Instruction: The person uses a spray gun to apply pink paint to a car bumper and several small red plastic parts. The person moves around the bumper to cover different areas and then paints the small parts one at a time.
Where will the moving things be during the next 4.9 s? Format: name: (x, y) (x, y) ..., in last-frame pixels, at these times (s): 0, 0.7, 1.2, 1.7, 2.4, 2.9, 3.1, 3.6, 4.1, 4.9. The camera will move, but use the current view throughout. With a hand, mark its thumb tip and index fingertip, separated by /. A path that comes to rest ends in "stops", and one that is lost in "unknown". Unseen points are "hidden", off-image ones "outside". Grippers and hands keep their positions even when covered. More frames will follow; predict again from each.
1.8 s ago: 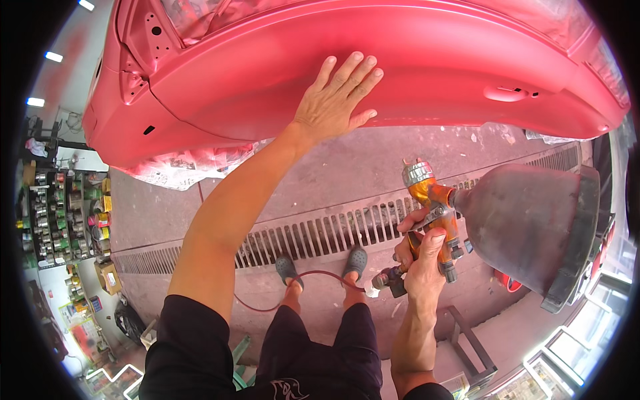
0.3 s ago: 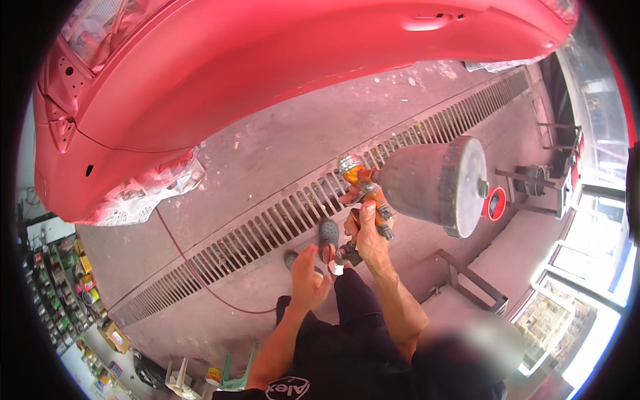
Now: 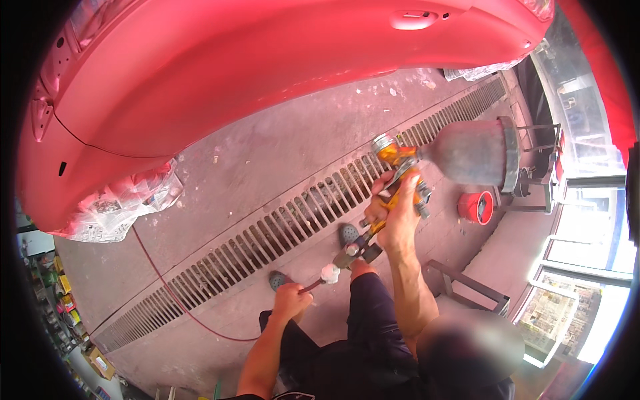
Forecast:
orange spray gun with grey cup: (425, 156) (353, 141) (314, 140) (345, 132) (345, 126) (401, 125) (392, 125) (410, 113) (419, 113) (386, 122)
red air hose: (205, 325) (250, 258) (269, 262) (270, 254) (278, 248) (281, 227) (284, 228) (300, 221) (303, 212) (284, 218)
left hand: (309, 291)/(304, 291) (242, 275)/(239, 284) (260, 279)/(258, 288) (266, 273)/(265, 280) (267, 269)/(268, 273) (267, 246)/(262, 252) (271, 247)/(260, 252) (287, 240)/(277, 241) (285, 235)/(276, 234) (265, 234)/(258, 236)
right hand: (418, 174)/(386, 177) (344, 151)/(334, 151) (308, 155)/(301, 159) (333, 145)/(323, 148) (337, 139)/(328, 144) (389, 133)/(377, 130) (383, 137)/(370, 132) (401, 121)/(389, 124) (410, 121)/(399, 119) (377, 131)/(366, 130)

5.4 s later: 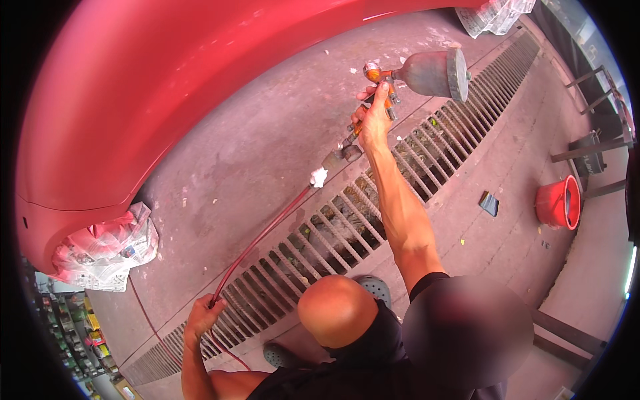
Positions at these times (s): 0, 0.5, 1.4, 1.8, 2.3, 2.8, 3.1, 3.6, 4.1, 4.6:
orange spray gun with grey cup: (402, 74) (352, 84) outside outside (402, 10) (304, 36) (342, 27) (260, 55) (164, 138) (237, 104)
red air hose: (231, 269) (229, 281) (268, 267) (266, 256) (253, 283) (245, 289) (249, 287) (239, 292) (237, 309) (242, 305)
left hand: (223, 302)/(221, 305) (217, 307)/(214, 311) (251, 298)/(246, 296) (252, 295)/(249, 291) (248, 306)/(239, 303) (238, 311)/(230, 309) (242, 310)/(235, 308) (235, 314)/(226, 309) (232, 326)/(225, 324) (236, 324)/(230, 321)
right hand: (386, 84)/(369, 92) (340, 99)/(327, 106) (427, 4)/(401, 28) outside (390, 35)/(369, 53) (299, 68)/(295, 90) (327, 62)/(321, 81) (253, 92)/(262, 114) (169, 166)/(187, 177) (236, 139)/(242, 148)

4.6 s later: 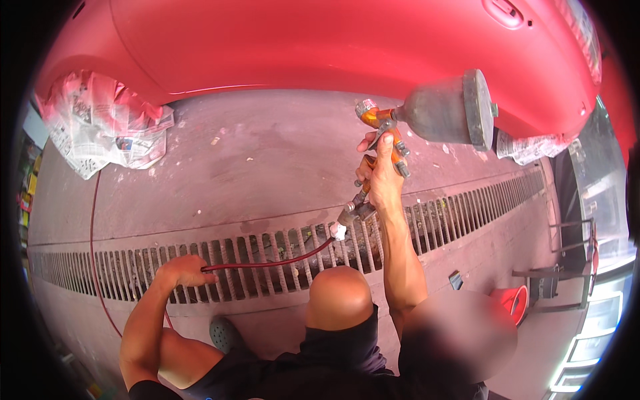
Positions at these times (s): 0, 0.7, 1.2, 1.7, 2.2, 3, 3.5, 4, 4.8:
orange spray gun with grey cup: (403, 114) (375, 113) (442, 131) (494, 139) (489, 145) (352, 101) (274, 113) (157, 127) (118, 175)
red air hose: (230, 266) (223, 261) (245, 261) (282, 249) (269, 245) (209, 281) (106, 338) (87, 329) hidden
left hand: (216, 281)/(204, 276) (211, 281)/(197, 277) (226, 279)/(213, 275) (256, 271)/(248, 262) (248, 270)/(236, 259) (202, 286)/(185, 287) (182, 297)/(162, 294) (171, 296)/(158, 293) (143, 187)/(142, 167)
right hand: (392, 133)/(372, 138) (359, 128)/(344, 141) (428, 143)/(410, 151) (484, 144)/(468, 148) (477, 151)/(461, 151) (336, 124)/(320, 128) (257, 132)/(259, 139) (157, 148)/(170, 146) (114, 215)/(135, 159)

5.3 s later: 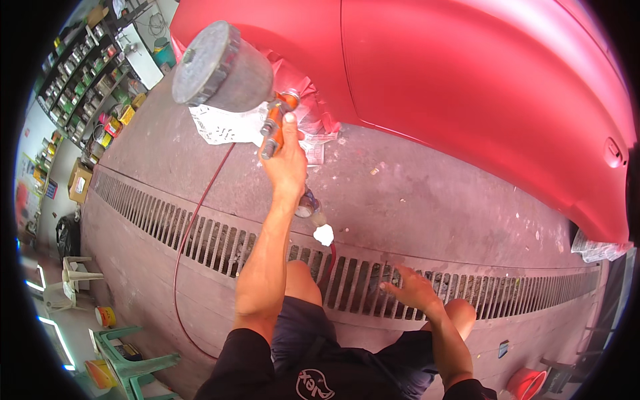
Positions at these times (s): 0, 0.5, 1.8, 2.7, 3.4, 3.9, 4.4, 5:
orange spray gun with grey cup: (266, 97) (323, 62) (270, 62) outside outside (487, 21) (523, 167) hidden
left hand: (288, 118)/(295, 124) (342, 87)/(344, 102) (295, 79)/(299, 87) (336, 11)/(340, 28) (397, 15)/(394, 28) (501, 67)/(489, 75) (533, 192)/(522, 181) unknown
right hand: (383, 287)/(399, 265) (390, 293)/(402, 274) (390, 295)/(401, 278) (388, 291)/(399, 276) (391, 289)/(402, 275) (409, 288)/(425, 273) (466, 292)/(499, 273) unknown

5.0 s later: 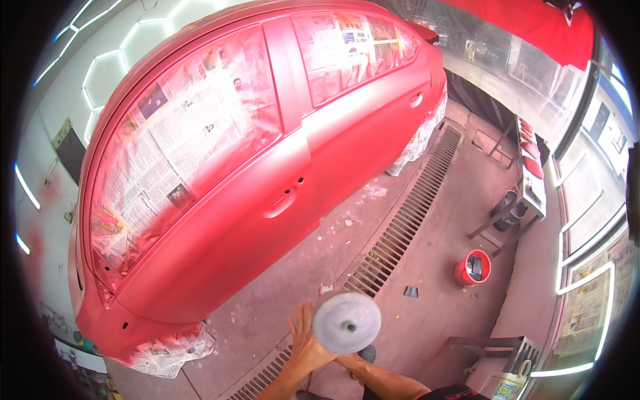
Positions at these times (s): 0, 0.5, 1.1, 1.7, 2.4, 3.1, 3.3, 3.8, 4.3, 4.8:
orange spray gun with grey cup: (345, 328) (482, 165) (450, 113) (414, 117) (415, 116) (413, 122) (417, 117) (449, 114) (463, 110) (473, 101)
red air hose: (308, 385) (365, 325) (320, 345) (329, 338) (334, 332) (340, 324) (347, 310) (350, 288) (359, 309) (431, 261)
left hand: (351, 350)/(321, 309) (370, 324)/(364, 324) (323, 351)/(319, 366) (333, 330)/(329, 349) (335, 324)/(330, 342) (339, 318)/(334, 335) (346, 304)/(341, 320) (361, 285)/(354, 299) (373, 303)/(370, 318) (440, 233)/(446, 248)
right hand: (318, 326)/(329, 311) (481, 174)/(453, 177) (451, 119)/(440, 130) (416, 119)/(410, 134) (419, 116)/(412, 131) (417, 120)/(407, 134) (420, 118)/(415, 133) (448, 115)/(439, 123) (466, 112)/(458, 118) (476, 104)/(470, 112)

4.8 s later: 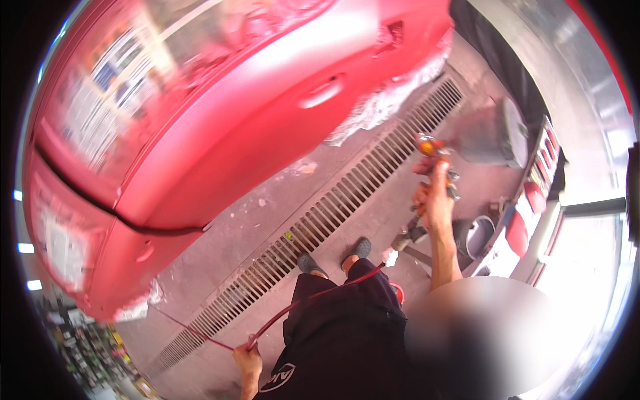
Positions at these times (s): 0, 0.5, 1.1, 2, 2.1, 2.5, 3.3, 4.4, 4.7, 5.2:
orange spray gun with grey cup: (448, 146) (386, 124) (383, 67) (100, 298) (100, 313) (123, 354) (139, 391) (161, 397) (146, 399) outside
red air hose: (258, 335) (252, 348) (384, 371) (268, 380) (255, 384) (144, 305) (144, 305) (143, 325) (124, 341) (107, 338)
left hand: (253, 337)/(254, 351) (239, 351)/(260, 357) (358, 380)/(374, 373) (271, 385)/(268, 385) (258, 386)/(254, 385) (139, 365)/(138, 374) (136, 383)/(139, 383) (158, 387)/(165, 389) (143, 392)/(147, 394) (128, 396)/(132, 398)
right hand: (446, 164)/(426, 164) (388, 124)/(365, 118) (401, 73)/(360, 87) (106, 308)/(111, 304) (106, 324)/(110, 321) (135, 369)/(133, 368) (126, 328)/(129, 321) (139, 321)/(141, 319) (133, 354)/(136, 353) (114, 348)/(117, 350)

